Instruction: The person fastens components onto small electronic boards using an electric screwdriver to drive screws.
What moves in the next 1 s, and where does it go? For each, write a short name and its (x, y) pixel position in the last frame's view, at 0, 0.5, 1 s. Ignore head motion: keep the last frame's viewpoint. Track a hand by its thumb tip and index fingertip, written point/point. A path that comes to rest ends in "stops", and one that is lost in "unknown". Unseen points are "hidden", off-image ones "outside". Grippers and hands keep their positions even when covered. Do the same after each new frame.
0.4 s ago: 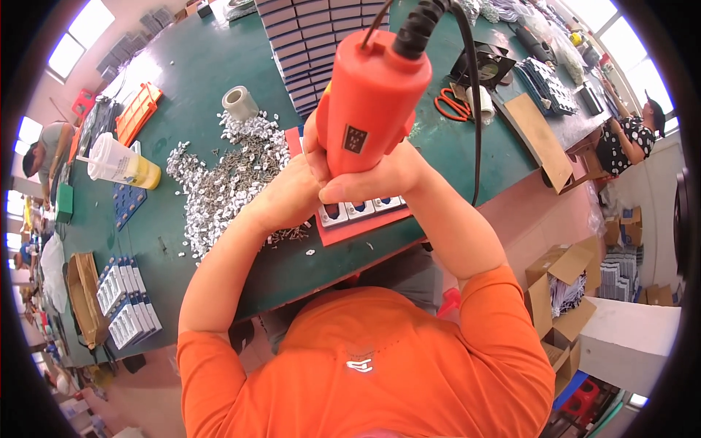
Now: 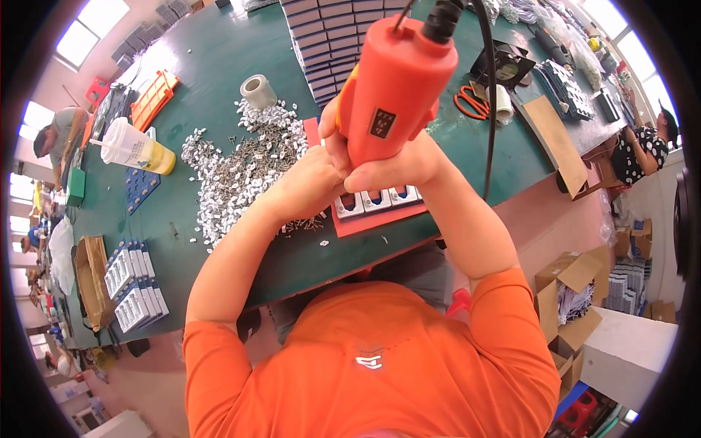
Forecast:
red electric screwdriver: (395, 92) (502, 170) (509, 188)
left hand: (356, 183)/(371, 176) (317, 217)/(321, 211) (299, 249)/(301, 242)
right hand: (348, 191)/(325, 131) (454, 239)/(422, 149) (464, 250)/(440, 168)

